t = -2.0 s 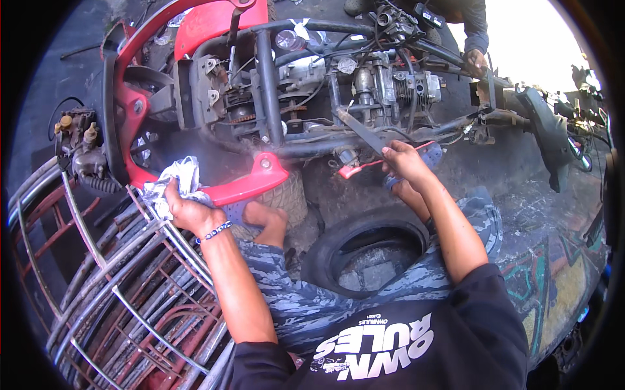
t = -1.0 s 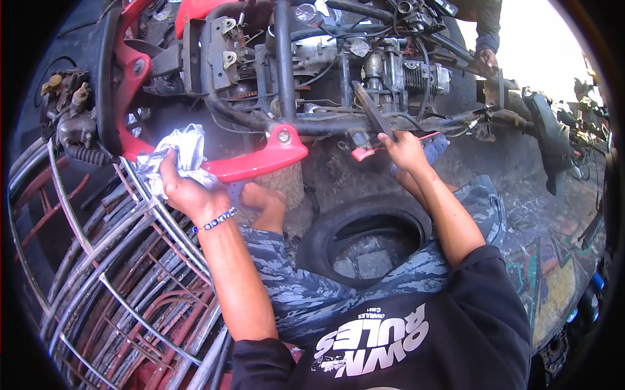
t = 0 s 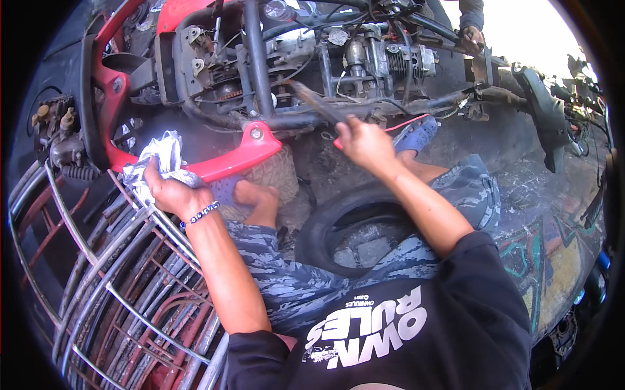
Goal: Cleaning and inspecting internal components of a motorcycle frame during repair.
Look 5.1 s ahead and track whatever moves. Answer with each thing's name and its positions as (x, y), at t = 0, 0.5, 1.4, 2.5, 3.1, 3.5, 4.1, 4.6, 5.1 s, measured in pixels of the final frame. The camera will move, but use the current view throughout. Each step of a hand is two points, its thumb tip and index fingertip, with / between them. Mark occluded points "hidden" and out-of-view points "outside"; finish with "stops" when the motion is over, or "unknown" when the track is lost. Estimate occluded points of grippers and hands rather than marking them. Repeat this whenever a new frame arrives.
wire brush with dark wooden handle: (321, 107) (325, 106) (350, 99) (333, 97) (366, 90) (366, 91) (354, 96) (357, 96) (301, 101)
right hand: (348, 124)/(356, 125) (347, 123)/(357, 123) (361, 113)/(370, 117) (353, 113)/(365, 114) (369, 108)/(378, 112) (367, 110)/(375, 115) (362, 112)/(371, 119) (358, 114)/(371, 117) (326, 115)/(340, 120)

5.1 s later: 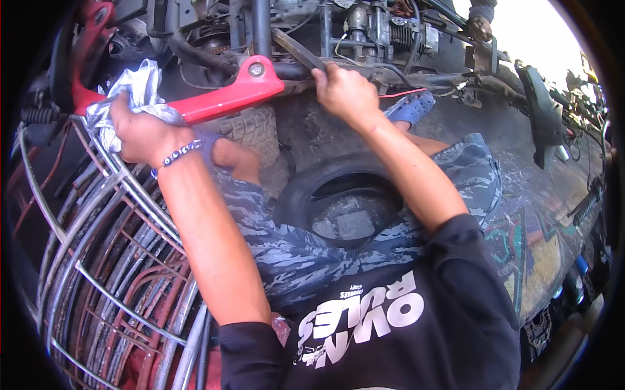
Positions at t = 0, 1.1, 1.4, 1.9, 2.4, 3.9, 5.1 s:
wire brush with dark wooden handle: (305, 56) (321, 54) (400, 67) (365, 60) (373, 61) (392, 65) (394, 63)
crumpled white rag: (132, 97) (131, 98) (128, 101) (125, 108) (122, 109) stops
left hand: (125, 91)/(129, 86) (118, 95)/(127, 85) (117, 96)/(125, 84) (116, 102)/(124, 86) (112, 106)/(119, 90) (106, 103)/(114, 85) (105, 105)/(114, 87)
right hand: (332, 73)/(344, 81) (346, 73)/(354, 81) (393, 76)/(399, 85) (389, 77)/(395, 82) (394, 79)/(400, 81) (398, 76)/(405, 78) (400, 79)/(406, 85)

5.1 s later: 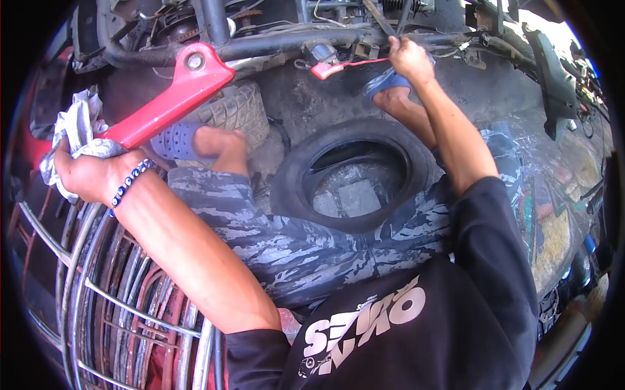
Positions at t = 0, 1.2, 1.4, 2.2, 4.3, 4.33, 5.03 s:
wire brush with dark wooden handle: (382, 21) (439, 1) outside hidden outside outside outside
crumpled white rag: (75, 136) (71, 145) (71, 143) hidden (355, 78) (357, 81) (253, 102)
left hand: (61, 139)/(66, 115) (61, 140)/(66, 117) (62, 138)/(69, 116) (280, 36)/(273, 16) (347, 90)/(348, 59) (342, 112)/(346, 79) (241, 116)/(221, 62)
right hand: (390, 38)/(398, 45) (454, 7)/(445, 5) (512, 12)/(492, 5) outside outside outside outside

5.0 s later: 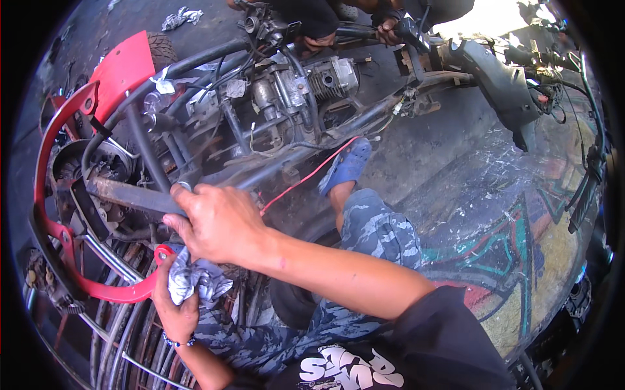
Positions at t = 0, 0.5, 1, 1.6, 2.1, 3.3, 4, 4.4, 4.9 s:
wire brush with dark wooden handle: (145, 200) (140, 201) (147, 184) (157, 169) (145, 188) (120, 226) (135, 210) (127, 222) (126, 177)
crumpled white rag: (195, 278) (170, 269) (177, 269) (196, 260) (156, 255) (187, 257) (184, 248) (179, 251) (178, 230)
left hand: (191, 287)/(172, 258) (170, 273)/(153, 253) (171, 278)/(151, 255) (199, 272)/(180, 251) (133, 265)/(125, 243) (170, 266)/(165, 242) (176, 267)/(167, 254) (171, 271)/(150, 244) (179, 254)/(159, 229)
right hand: (174, 220)/(182, 195) (171, 220)/(184, 203) (177, 207)/(192, 193) (183, 195)/(199, 182) (168, 238)/(180, 219) (202, 283)/(174, 257) (195, 256)/(182, 226) (184, 270)/(177, 242) (173, 248)/(177, 219)

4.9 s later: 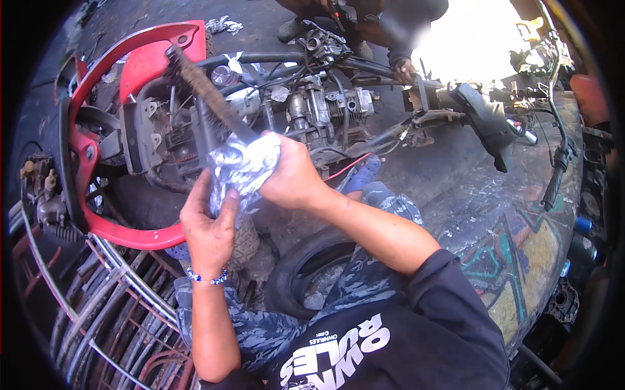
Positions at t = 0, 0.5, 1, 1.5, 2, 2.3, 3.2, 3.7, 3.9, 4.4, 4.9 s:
wire brush with dark wooden handle: (217, 102) (197, 109) (212, 113) (236, 97) (229, 106) (216, 123) (260, 95) (257, 96) (269, 98) (267, 90) (256, 94)
crumpled white rag: (242, 168) (223, 179) (233, 185) (233, 174) (230, 193) (236, 195) (247, 172) (252, 183) (258, 183) (252, 177) (250, 184)
left hand: (233, 192)/(213, 170) (210, 193)/(207, 174) (223, 200)/(217, 179) (240, 191)/(243, 186) (233, 205)/(227, 182) (237, 203)/(224, 175) (227, 175)/(234, 171) (244, 184)/(239, 173) (257, 190)/(245, 171) (250, 192)/(237, 171) (241, 186)/(235, 172)
right hand: (235, 180)/(245, 157) (233, 203)/(226, 176) (235, 210)/(225, 165) (233, 190)/(238, 154) (246, 162)/(248, 161) (240, 206)/(232, 171) (246, 162)/(248, 160) (254, 164)/(253, 159) (259, 153)/(254, 155) (256, 147)/(252, 149) (245, 161)/(247, 150)

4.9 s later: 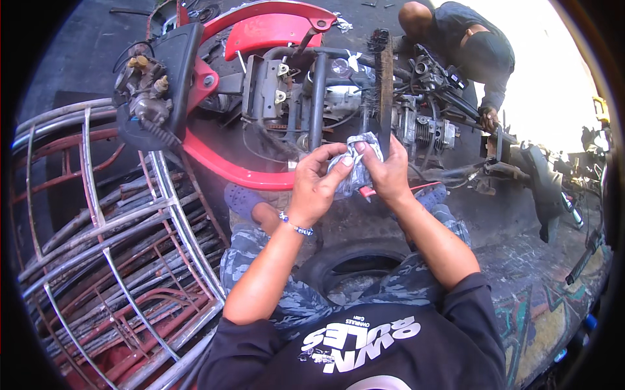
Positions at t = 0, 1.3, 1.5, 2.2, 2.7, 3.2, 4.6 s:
wire brush with dark wooden handle: (385, 96) (372, 102) (359, 105) (367, 101) (386, 96) (373, 99) (376, 95)
crumpled white rag: (355, 164) (355, 174) (349, 177) (347, 174) (350, 166) (342, 156) (352, 158)
left hand: (349, 162)/(346, 150) (349, 170)/(352, 162) (345, 170)/(344, 166) (342, 163)/(337, 160) (361, 190)/(343, 152) (339, 161)/(331, 154) (348, 167)/(345, 164)
right hand: (358, 145)/(362, 136) (359, 158)/(355, 149) (355, 158)/(350, 149) (354, 154)/(350, 150) (364, 143)/(360, 141) (358, 147)/(355, 142) (351, 155)/(362, 142)

